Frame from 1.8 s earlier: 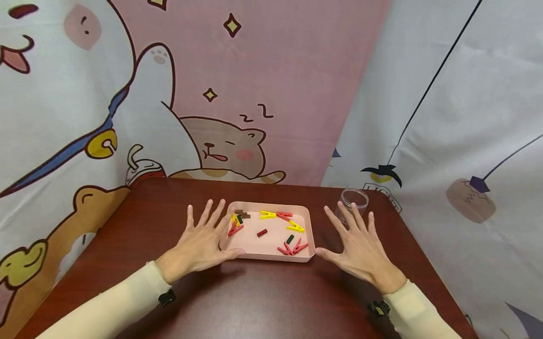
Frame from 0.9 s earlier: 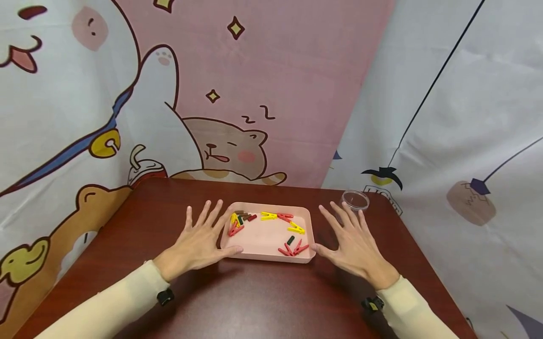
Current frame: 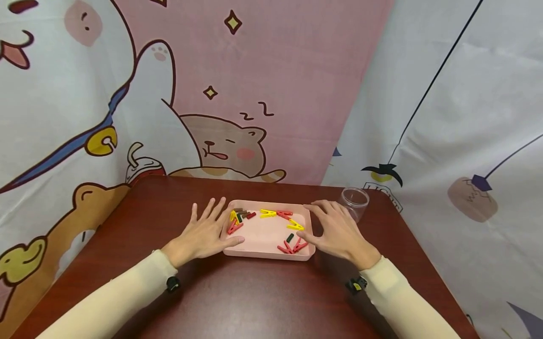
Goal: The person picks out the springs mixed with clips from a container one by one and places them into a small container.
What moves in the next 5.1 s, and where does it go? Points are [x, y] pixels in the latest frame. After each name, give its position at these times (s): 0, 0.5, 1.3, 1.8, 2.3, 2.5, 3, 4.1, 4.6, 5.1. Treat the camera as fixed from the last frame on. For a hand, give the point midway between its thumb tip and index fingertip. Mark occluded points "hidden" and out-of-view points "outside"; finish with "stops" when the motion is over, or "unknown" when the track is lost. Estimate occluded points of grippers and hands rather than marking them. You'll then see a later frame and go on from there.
right hand: [307, 221] [296, 219] [280, 213] [274, 235] [275, 253] [277, 254] [276, 248] [277, 242] [276, 232] [280, 227]

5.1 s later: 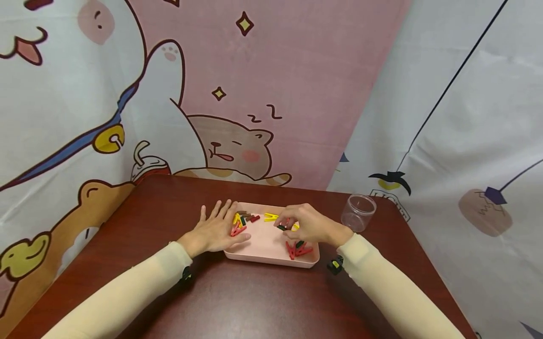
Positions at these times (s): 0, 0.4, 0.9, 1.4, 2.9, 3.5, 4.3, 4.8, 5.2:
dark green spring: [282, 227] [288, 225] [303, 218] [316, 208] [357, 194] [362, 195] [349, 224] stops
right hand: [285, 232] [292, 228] [308, 222] [321, 212] [360, 196] [367, 196] [365, 194] [358, 193] [345, 194]

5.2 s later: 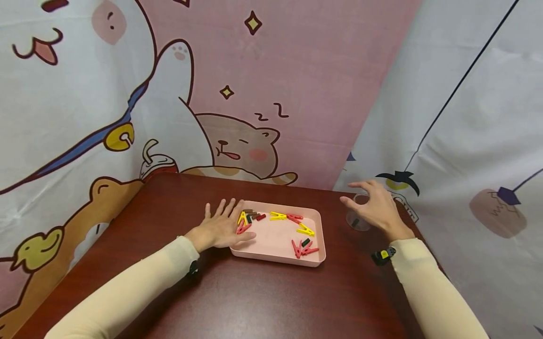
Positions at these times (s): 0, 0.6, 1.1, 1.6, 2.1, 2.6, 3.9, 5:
right hand: [351, 193] [321, 196] [294, 204] [274, 212] [260, 214] [260, 216] [259, 219] [266, 212]

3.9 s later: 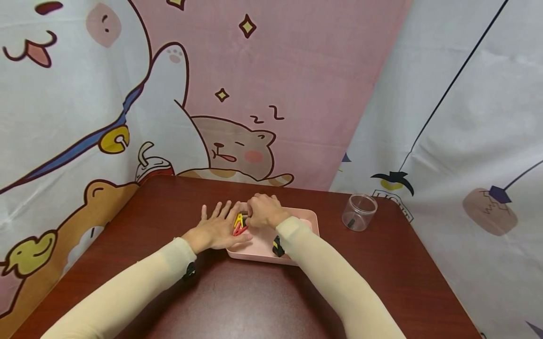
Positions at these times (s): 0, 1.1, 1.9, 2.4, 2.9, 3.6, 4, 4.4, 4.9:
brown spring: [248, 216] [254, 212] [270, 209] [285, 207] [300, 206] [327, 200] [339, 198] [352, 198] [362, 200]
right hand: [256, 221] [262, 214] [281, 213] [295, 211] [310, 211] [339, 206] [352, 203] [362, 203] [370, 203]

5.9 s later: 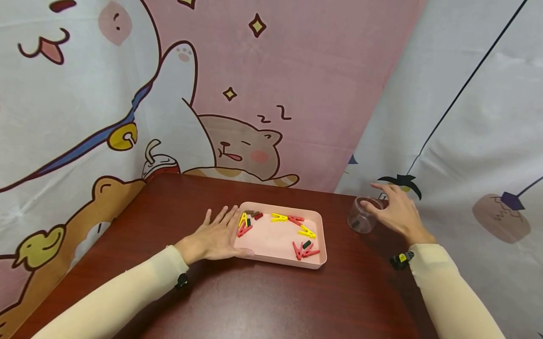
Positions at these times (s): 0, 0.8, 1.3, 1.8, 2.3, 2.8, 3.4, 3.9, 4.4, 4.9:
right hand: [373, 195] [358, 201] [341, 206] [324, 212] [312, 216] [296, 217] [278, 214] [270, 213] [263, 217] [259, 220]

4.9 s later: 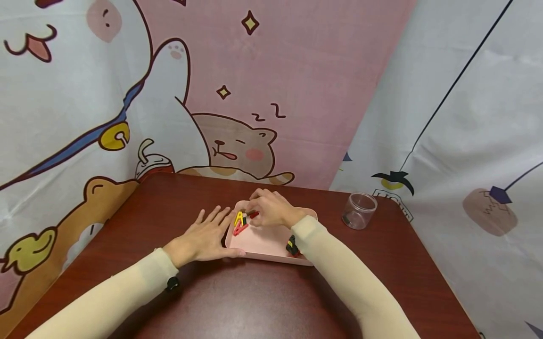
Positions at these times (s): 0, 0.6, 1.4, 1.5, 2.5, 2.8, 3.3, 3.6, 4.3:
dark green spring: [244, 221] [245, 221] [247, 222] [248, 222] [252, 222] [254, 219] [265, 218] [269, 217] [284, 218]
right hand: [255, 219] [251, 222] [253, 224] [254, 224] [261, 224] [265, 221] [274, 221] [279, 220] [294, 219]

